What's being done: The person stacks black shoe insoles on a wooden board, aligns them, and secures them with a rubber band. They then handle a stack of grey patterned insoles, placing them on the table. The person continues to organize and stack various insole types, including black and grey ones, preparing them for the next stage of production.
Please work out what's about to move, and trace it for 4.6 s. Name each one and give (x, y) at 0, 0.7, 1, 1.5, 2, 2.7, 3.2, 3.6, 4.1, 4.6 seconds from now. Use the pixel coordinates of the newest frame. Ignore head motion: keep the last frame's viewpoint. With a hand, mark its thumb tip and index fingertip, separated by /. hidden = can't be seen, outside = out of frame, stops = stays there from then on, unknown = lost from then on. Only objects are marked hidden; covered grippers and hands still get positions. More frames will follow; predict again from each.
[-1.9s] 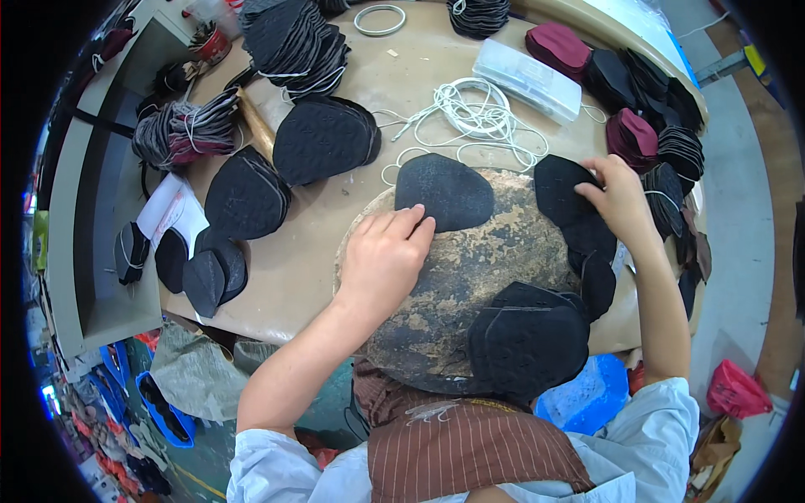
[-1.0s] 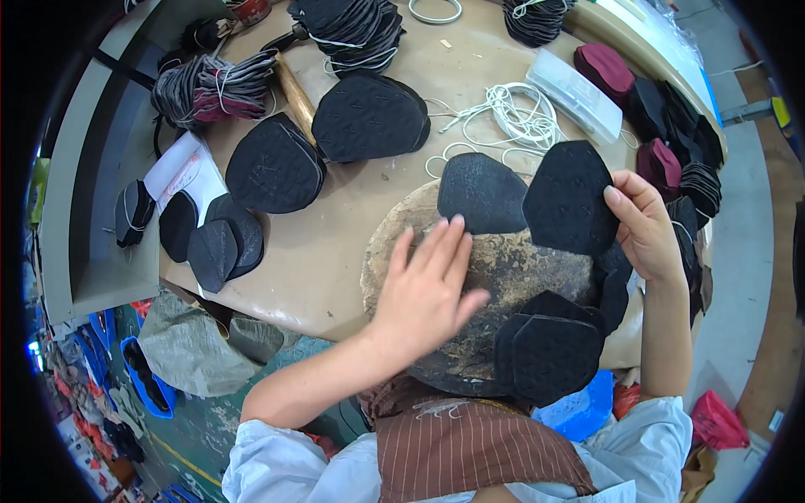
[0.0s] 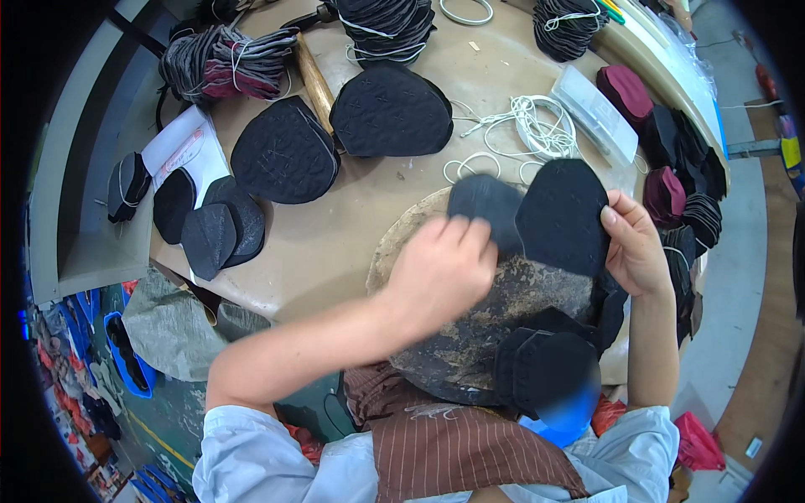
smooth grey insole pad: (485, 211) hidden hidden hidden (472, 236) (472, 236) hidden hidden hidden hidden
black embossed insole piece: (562, 216) (491, 264) (491, 264) (510, 235) (556, 351) stops
black embossed insole piece: hidden (613, 252) (613, 252) (613, 252) (613, 252) (534, 247) (501, 237) stops
left hand: (470, 276)/(472, 263) (470, 374)/(458, 322) (474, 374)/(466, 322) (468, 330)/(476, 266) (456, 327)/(470, 277) (470, 332)/(473, 278) (479, 336)/(473, 283) (479, 335)/(462, 276) (496, 332)/(482, 248) (501, 298)/(487, 220)
right hand: (604, 213)/(594, 205) (518, 256)/(523, 253) (515, 253)/(520, 252) (559, 230)/(571, 225) (621, 268)/(630, 238) (548, 230)/(541, 218) (518, 229)/(522, 228) (518, 231)/(520, 229) (531, 236)/(536, 234) (530, 239)/(542, 234)

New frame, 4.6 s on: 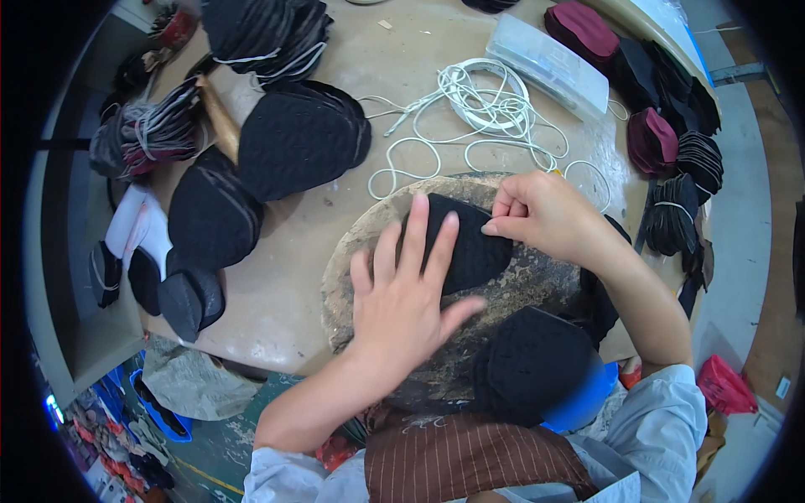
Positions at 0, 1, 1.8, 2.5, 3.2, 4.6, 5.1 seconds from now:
smooth grey insole pad: hidden (194, 276) (196, 282) (203, 301) stops
black embossed insole piece: (460, 243) (549, 349) stops
black insole piece marked XL: (145, 280) (145, 280) (145, 280) (153, 286) (472, 344) (494, 350) (467, 342)
left hand: (474, 304)/(440, 223) (199, 307)/(193, 303) (252, 300)/(240, 295) (140, 326)/(144, 303) (423, 387)/(444, 346) (444, 396)/(460, 347) (416, 390)/(430, 344)
right hand: (498, 231)/(511, 221) (638, 291)/(637, 273) (620, 257)/(618, 210) (614, 249)/(621, 204) (646, 325)/(649, 300) (619, 340)/(617, 320) (620, 339)/(618, 319)

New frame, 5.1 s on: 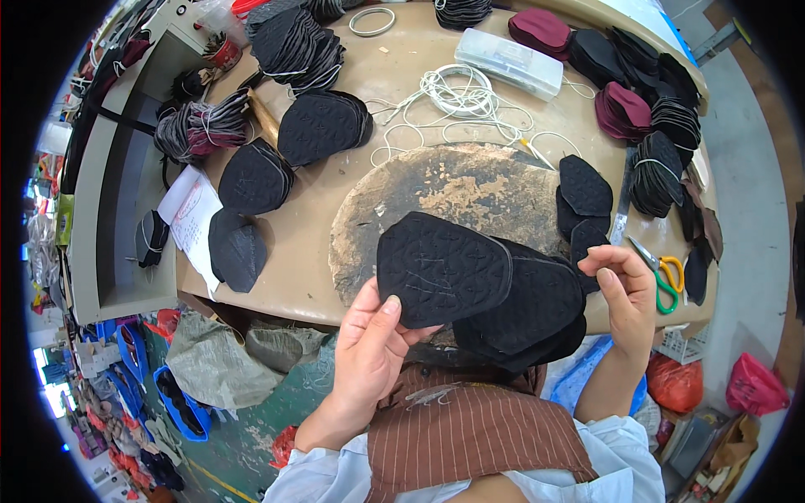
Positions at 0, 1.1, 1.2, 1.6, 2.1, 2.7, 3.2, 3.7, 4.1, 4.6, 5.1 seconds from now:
black insole piece marked XL: (443, 270) (495, 293) (494, 292) (573, 270) (565, 297) (568, 327) (580, 337) (524, 296) (514, 297) (500, 299) (500, 299)
loose stack of black insoles: (523, 317) (523, 317) (523, 317) (523, 317) (523, 317) (539, 318) (553, 330) (399, 245) (429, 270) (387, 268) (385, 238)
left hand: (392, 301)/(406, 262) (448, 322)/(463, 286) (448, 322)/(462, 285) (412, 307)/(411, 263) (450, 303)/(431, 252) (510, 350)/(475, 280) (543, 364)/(506, 294) (397, 289)/(339, 210) (414, 321)/(350, 218) (405, 321)/(302, 241) (389, 300)/(319, 233)
right hand: (599, 272)/(593, 252) (541, 297)/(551, 252) (541, 298)/(551, 254) (625, 266)/(625, 238) (620, 283)/(613, 256) (607, 325)/(602, 303) (608, 317)/(600, 301) (567, 280)/(564, 263) (456, 317)/(475, 192) (432, 321)/(388, 189) (425, 272)/(382, 164)

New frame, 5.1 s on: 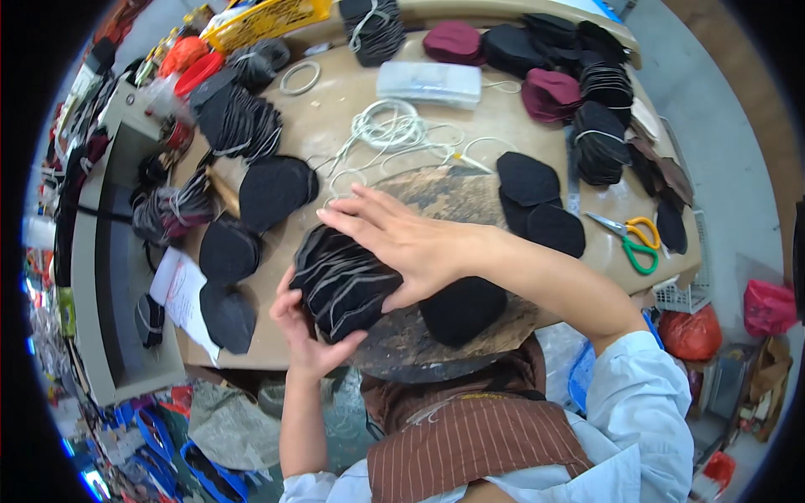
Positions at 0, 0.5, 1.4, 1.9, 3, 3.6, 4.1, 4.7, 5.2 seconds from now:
loose stack of black insoles: (345, 279) (344, 277) (341, 261) stops
banded bundle of black insoles: (599, 143) (599, 143) (598, 144) (590, 143) (444, 379) (411, 372) (426, 383) (433, 380) (434, 380)
left hand: (369, 333)/(291, 287) (376, 305)/(296, 257) (306, 273)/(266, 250) (318, 325)/(258, 286) (434, 412)/(398, 358) (414, 410)/(382, 362) (436, 420)/(370, 367) (443, 411)/(397, 356) (442, 409)/(400, 361)
right hand: (393, 300)/(324, 216) (366, 328)/(319, 215) (617, 139)/(619, 153) (599, 160)/(626, 128) (503, 431)/(476, 314) (463, 370)/(446, 326) (462, 369)/(451, 338) (488, 335)/(465, 326) (480, 333)/(462, 341)

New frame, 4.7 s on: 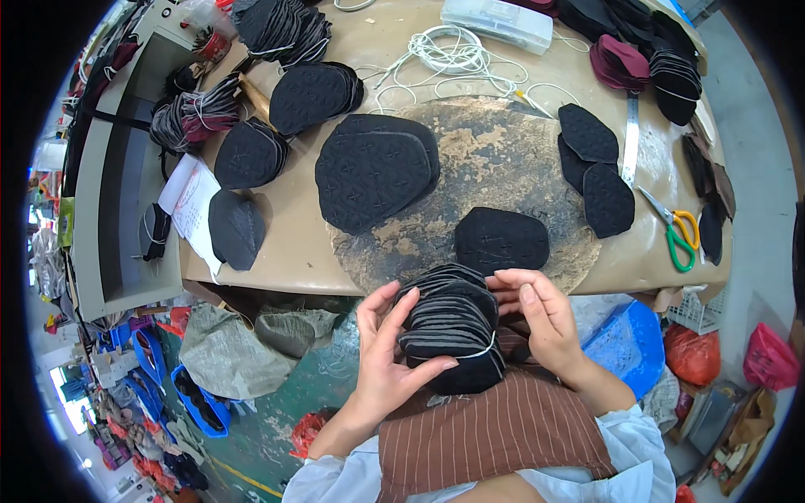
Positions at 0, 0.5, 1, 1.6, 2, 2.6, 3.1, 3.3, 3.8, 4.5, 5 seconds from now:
banded bundle of black insoles: (450, 328) (451, 327) (452, 335) (454, 351) (460, 359) (459, 361) (450, 342) (452, 340) (452, 315) (447, 326) (445, 330)
left hand: (455, 365)/(417, 292) (453, 363)/(420, 298) (452, 368)/(436, 342) (451, 407)/(453, 411) (451, 409)/(451, 420) (451, 407)/(452, 417) (445, 373)/(439, 362) (437, 329)/(422, 297) (417, 331)/(381, 282) (451, 359)/(425, 275) (449, 357)/(432, 284)
right hand: (523, 288)/(498, 273) (515, 283)/(492, 289) (492, 322)/(492, 308) (496, 304)/(495, 306) (506, 310)/(506, 313) (511, 335)/(512, 330) (505, 316)/(502, 311) (500, 285)/(493, 276) (506, 378)/(506, 279) (551, 215)/(474, 240) (483, 300)/(467, 262)

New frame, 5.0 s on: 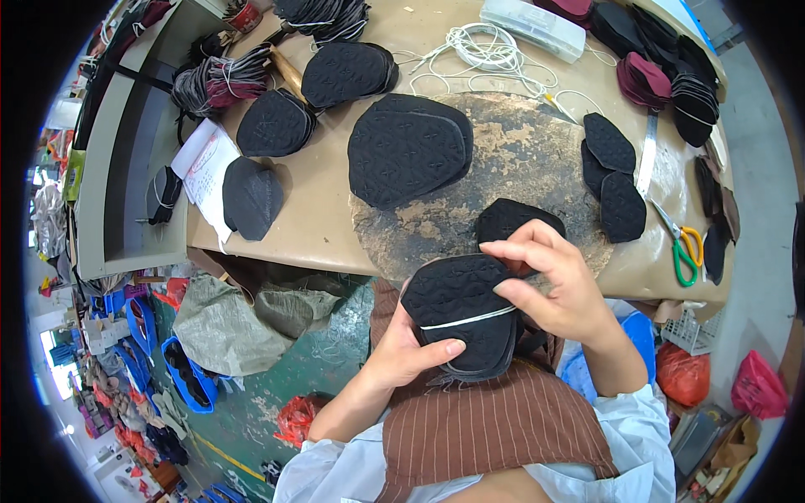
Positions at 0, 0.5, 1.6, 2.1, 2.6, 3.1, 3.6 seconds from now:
black insole piece marked XL: (519, 224) (519, 224) (515, 242) (535, 243) (629, 237) (486, 311) (493, 277)
banded bundle of black insoles: (462, 316) (472, 328) (462, 340) (488, 277) (489, 271) (487, 267) (495, 282)
black wavy-patterned insole piece: (460, 311) (477, 351) (428, 136) stops
left hand: (461, 343)/(448, 270) (421, 322)/(456, 271) (453, 348)/(442, 286) (475, 298)/(462, 256) (474, 289)/(477, 275) (469, 269)/(479, 286) (495, 345)/(500, 335)
right hand: (505, 287)/(491, 249) (511, 324)/(524, 335) (528, 224)/(532, 191) (537, 251)/(546, 220) (634, 223)/(626, 201) (500, 279)/(513, 283) (535, 263)/(541, 284)

